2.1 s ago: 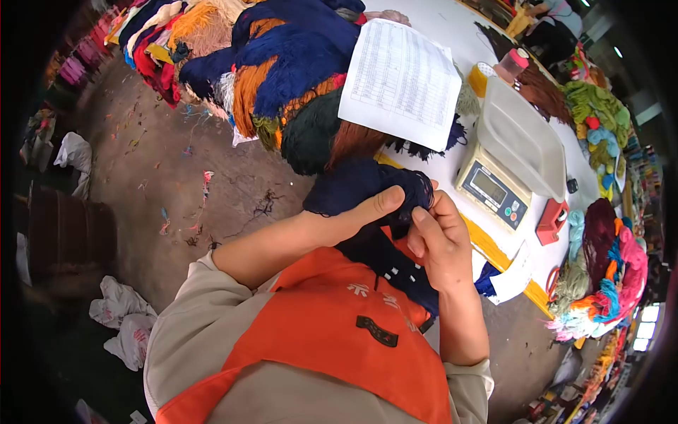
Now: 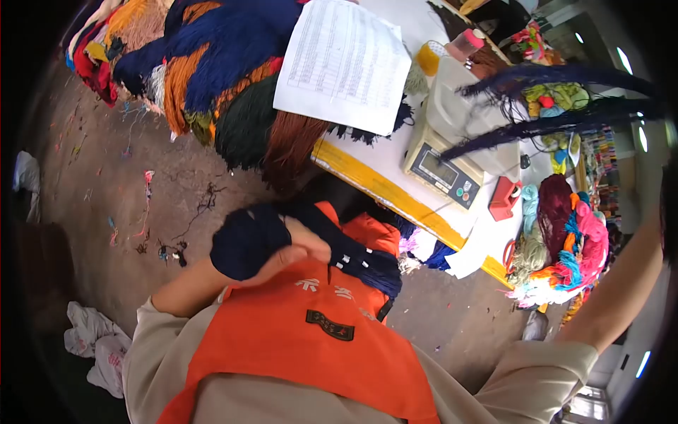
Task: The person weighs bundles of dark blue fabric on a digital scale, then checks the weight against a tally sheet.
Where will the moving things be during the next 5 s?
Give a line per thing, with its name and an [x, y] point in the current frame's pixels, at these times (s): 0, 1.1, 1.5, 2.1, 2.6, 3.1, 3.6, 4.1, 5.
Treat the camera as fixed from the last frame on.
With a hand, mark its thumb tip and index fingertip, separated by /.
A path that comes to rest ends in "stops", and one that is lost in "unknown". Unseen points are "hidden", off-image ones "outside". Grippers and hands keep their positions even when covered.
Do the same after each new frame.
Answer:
large navy yarn hank: [249, 242] [312, 225] [303, 216] [293, 212] [270, 223] [224, 236] [235, 233] [304, 248] [375, 264]
small navy yarn bundle: [561, 106] [467, 126] [467, 126] [467, 126] [467, 126] [467, 126] [467, 126] [417, 170] [427, 283]
left hand: [315, 262]/[324, 260] [368, 232]/[385, 217] [357, 211]/[380, 214] [358, 221]/[365, 215] [270, 260]/[265, 264] [231, 243]/[226, 253] [244, 260]/[308, 241] [354, 299]/[391, 276] [402, 285]/[430, 260]

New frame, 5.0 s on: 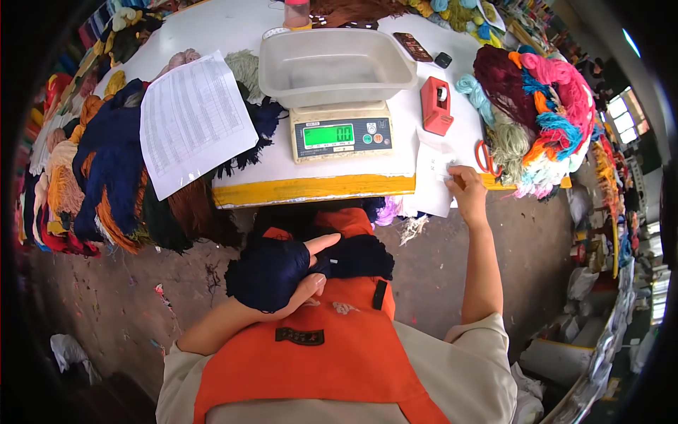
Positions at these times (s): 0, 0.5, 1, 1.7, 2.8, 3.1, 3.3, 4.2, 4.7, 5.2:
large navy yarn hank: [267, 273] [270, 273] [258, 274] [251, 281] [238, 279] [240, 266] [234, 272] [143, 280] [113, 294] [82, 298]
small navy yarn bundle: [358, 257] [365, 262] [360, 266] hidden hidden hidden hidden [292, 271] [273, 280] [243, 273]
small white label sticker: hidden hidden [459, 198] [297, 248] [287, 282] [285, 292] [276, 262] [230, 283] [244, 291] hidden
left hand: [314, 277]/[332, 235] [323, 278]/[340, 247] [310, 276]/[326, 242] [299, 273]/[292, 219] [286, 270]/[282, 270] [284, 279]/[284, 296] [274, 271]/[285, 282] [163, 285]/[186, 281] [120, 302]/[139, 286] [47, 283]/[39, 244]
right hand: [449, 183]/[453, 174] [446, 185]/[451, 172] [442, 194]/[445, 192] [302, 263]/[293, 244] [294, 270]/[282, 259] [292, 286]/[287, 279] [286, 269]/[290, 259] [406, 242]/[401, 236] [462, 189]/[450, 199] [435, 237]/[428, 227]

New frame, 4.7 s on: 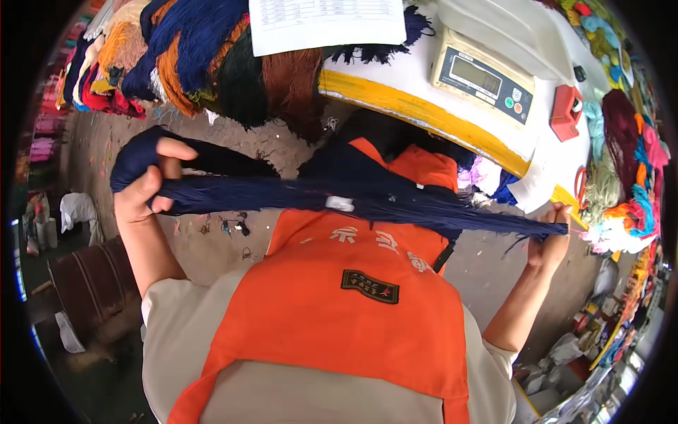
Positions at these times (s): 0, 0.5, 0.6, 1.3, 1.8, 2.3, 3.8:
large navy yarn hank: [143, 159] [97, 161] [87, 134] outside outside hidden [237, 108]
small navy yarn bundle: [371, 201] [337, 179] [337, 179] hidden hidden hidden hidden
left hand: [149, 172]/[186, 154] [51, 140]/[61, 91] unknown
right hand: [568, 206]/[555, 207] [522, 232]/[521, 220] [515, 205]/[507, 191] [439, 106]/[433, 106] [438, 105]/[432, 105] [441, 106]/[433, 106] [344, 99]/[334, 58]

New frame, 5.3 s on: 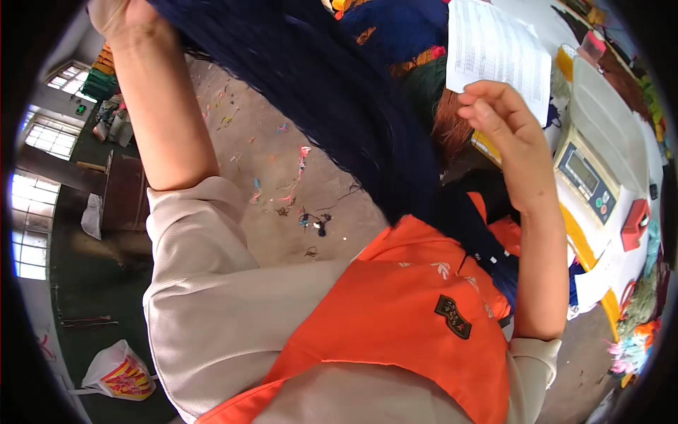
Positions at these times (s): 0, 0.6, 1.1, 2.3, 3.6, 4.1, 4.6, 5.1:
large navy yarn hank: [297, 74] [254, 70] [402, 145] [358, 100] [346, 79] [455, 202] [474, 213] [476, 217]
small navy yarn bundle: hidden hidden hidden [539, 213] [659, 190] [612, 114] [611, 126] [611, 126]
right hand: [475, 105]/[467, 95] [503, 153]/[494, 151] [473, 165]/[478, 155] [601, 281]/[596, 281] unknown

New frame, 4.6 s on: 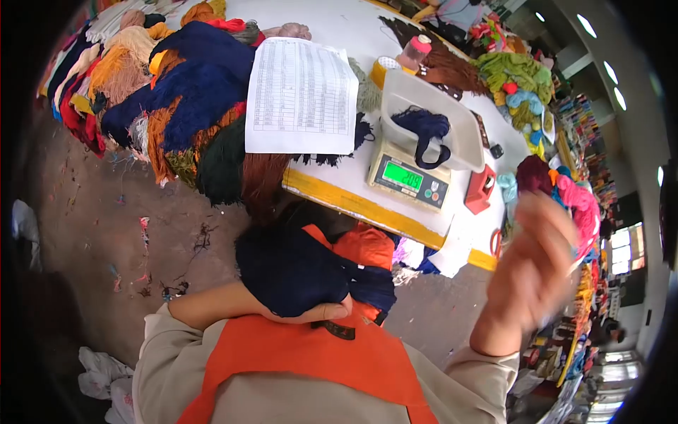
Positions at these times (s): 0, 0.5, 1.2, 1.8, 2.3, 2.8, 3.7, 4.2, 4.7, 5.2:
large navy yarn hank: [291, 270] [293, 275] [297, 271] [301, 274] [299, 271] [296, 270] [275, 228] [287, 224] [277, 216] [254, 248]
left hand: [343, 317]/[340, 310] [343, 316]/[338, 311] [342, 318]/[343, 315] [346, 314]/[345, 310] [344, 312]/[344, 309] [343, 316]/[341, 311] [320, 223]/[340, 212] [330, 218]/[350, 208] [319, 220]/[332, 206] [244, 285]/[241, 281]

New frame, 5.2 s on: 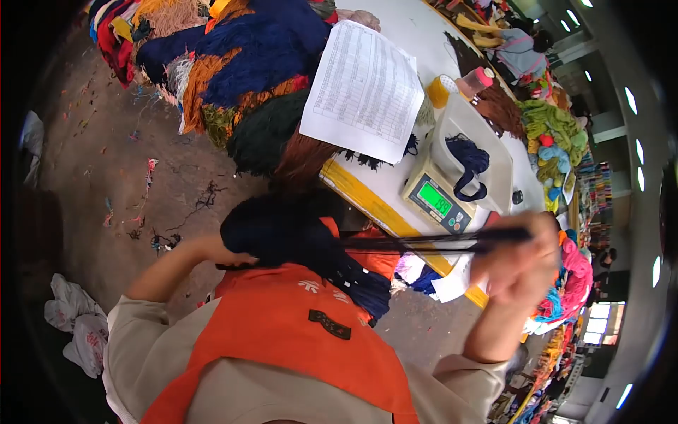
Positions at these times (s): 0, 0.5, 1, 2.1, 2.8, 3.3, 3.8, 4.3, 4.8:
large navy yarn hank: [270, 228] [232, 236] [273, 238] [357, 224] [356, 223] [350, 214] [334, 233] [383, 270] [378, 263]
small navy yarn bundle: [468, 159] [468, 159] [468, 159] [436, 192] [434, 191] [431, 202] [367, 286] [417, 304] [409, 302]
left hand: [251, 263]/[247, 258] [197, 236]/[195, 241] [278, 280]/[316, 249] [406, 232]/[416, 225] [401, 241]/[408, 238] [376, 236]/[395, 232] [284, 230]/[368, 162] [416, 298]/[432, 287] [406, 289]/[419, 279]
right hand: [537, 243]/[510, 228] [639, 126]/[633, 121] [470, 212]/[479, 198] [396, 243]/[397, 234] [401, 248]/[402, 243] [390, 274]/[380, 282] [409, 320]/[413, 320] [434, 286]/[434, 288] [480, 276]/[484, 275]

